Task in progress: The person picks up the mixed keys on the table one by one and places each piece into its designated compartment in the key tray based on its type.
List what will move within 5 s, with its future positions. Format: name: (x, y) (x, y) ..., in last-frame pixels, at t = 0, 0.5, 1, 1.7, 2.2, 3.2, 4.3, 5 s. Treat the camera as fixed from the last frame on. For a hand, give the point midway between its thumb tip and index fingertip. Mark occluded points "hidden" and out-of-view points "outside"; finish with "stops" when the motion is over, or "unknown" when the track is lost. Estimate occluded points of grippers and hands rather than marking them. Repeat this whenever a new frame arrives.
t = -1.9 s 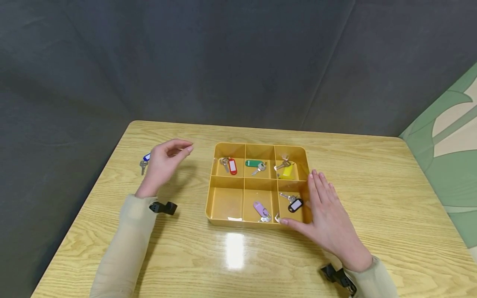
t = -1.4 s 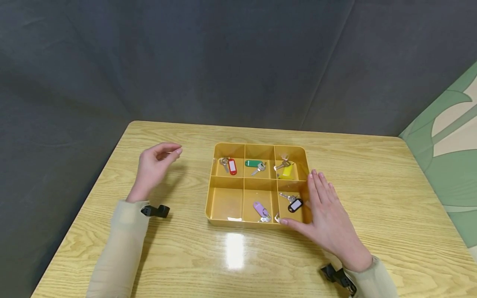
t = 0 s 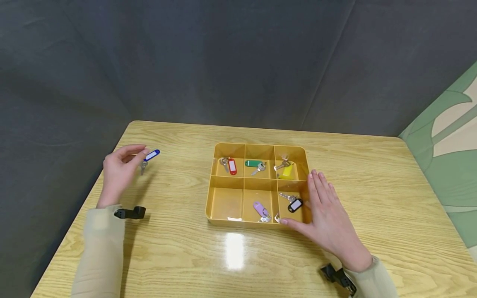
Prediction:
left hand: (151, 148) (143, 149) (144, 157) (148, 163) stops

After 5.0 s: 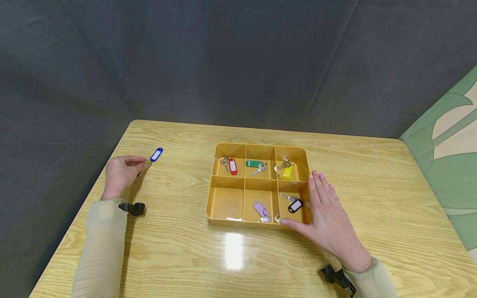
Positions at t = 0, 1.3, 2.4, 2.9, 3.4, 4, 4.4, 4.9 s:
key with blue tag: (153, 158) (154, 157) (159, 154) (161, 155) (165, 155) (172, 155) (176, 154) (182, 155)
left hand: (151, 162) (153, 159) (158, 153) (160, 151) (164, 148) (171, 148) (176, 148) (181, 148)

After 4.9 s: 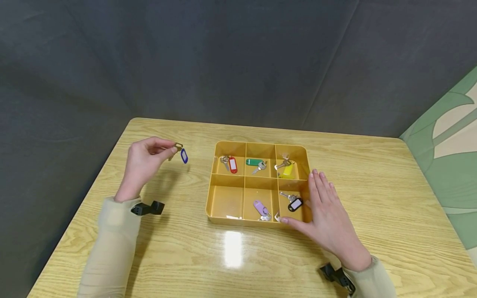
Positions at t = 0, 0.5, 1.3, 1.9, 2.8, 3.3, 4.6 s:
key with blue tag: (182, 153) (188, 154) (195, 158) (203, 161) (222, 175) (227, 180) (233, 196)
left hand: (181, 146) (187, 148) (194, 151) (201, 157) (220, 169) (227, 174) (232, 182)

